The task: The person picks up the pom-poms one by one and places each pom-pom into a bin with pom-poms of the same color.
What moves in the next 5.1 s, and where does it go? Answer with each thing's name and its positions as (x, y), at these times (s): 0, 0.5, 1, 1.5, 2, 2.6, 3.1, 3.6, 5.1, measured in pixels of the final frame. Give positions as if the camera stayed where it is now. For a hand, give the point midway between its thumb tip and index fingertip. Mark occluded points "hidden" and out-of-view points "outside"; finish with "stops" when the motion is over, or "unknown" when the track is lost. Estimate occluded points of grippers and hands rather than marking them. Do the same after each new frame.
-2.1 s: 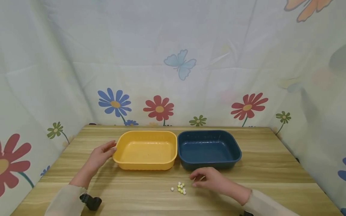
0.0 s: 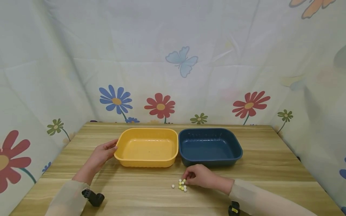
yellow pom-pom: (184, 181) (185, 178) (187, 173) (188, 163) (190, 149) (193, 134) (192, 130) (191, 134) (190, 144)
right hand: (181, 180) (182, 178) (184, 172) (184, 163) (187, 149) (189, 135) (189, 130) (187, 134) (188, 144)

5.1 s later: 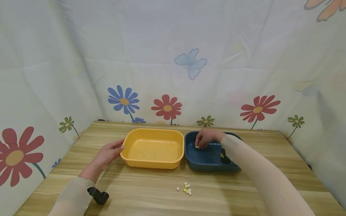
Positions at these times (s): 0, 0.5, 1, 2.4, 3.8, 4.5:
right hand: (194, 146) (194, 147) (194, 148) (196, 139) (200, 150) (194, 167)

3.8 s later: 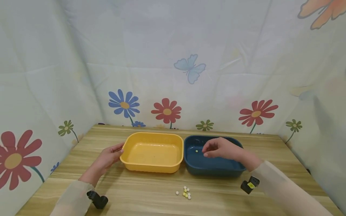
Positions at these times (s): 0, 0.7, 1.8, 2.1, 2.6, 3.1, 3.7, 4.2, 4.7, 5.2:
white pom-pom: (188, 190) (188, 190) (188, 190) (188, 190) (188, 189) (188, 188) (187, 179) (184, 169) (180, 156) (172, 145)
right hand: (199, 153) (193, 170) (186, 186) (186, 187) (185, 188) (185, 186) (185, 178) (182, 168) (176, 155) (169, 145)

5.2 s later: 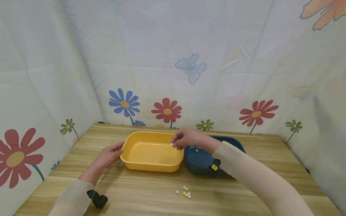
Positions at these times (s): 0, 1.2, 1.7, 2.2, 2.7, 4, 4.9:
white pom-pom: (172, 145) (156, 132) (152, 133) (149, 139) (148, 144) (150, 152) (150, 151)
right hand: (169, 144) (153, 133) (149, 134) (147, 139) (146, 143) (148, 151) (148, 149)

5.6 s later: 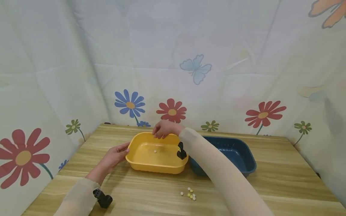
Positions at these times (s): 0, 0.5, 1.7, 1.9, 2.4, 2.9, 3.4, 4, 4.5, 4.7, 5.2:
white pom-pom: (194, 199) (194, 199) (194, 199) (194, 199) (194, 199) (194, 199) (194, 199) (195, 198) (195, 199) (195, 198) (193, 191)
right hand: (151, 135) (154, 133) (179, 155) (181, 161) (187, 173) (191, 187) (192, 195) (190, 196) (191, 196) (190, 196) (189, 190)

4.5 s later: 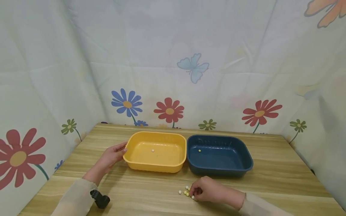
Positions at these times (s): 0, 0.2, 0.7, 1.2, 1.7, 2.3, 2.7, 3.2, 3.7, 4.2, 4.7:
white pom-pom: (193, 197) (193, 196) (191, 190) (189, 182) (184, 158) (176, 140) (170, 134) (162, 132) (156, 135) (153, 140) (154, 146)
right hand: (189, 195) (188, 194) (187, 189) (186, 181) (180, 158) (173, 140) (166, 134) (159, 133) (153, 135) (151, 140) (152, 146)

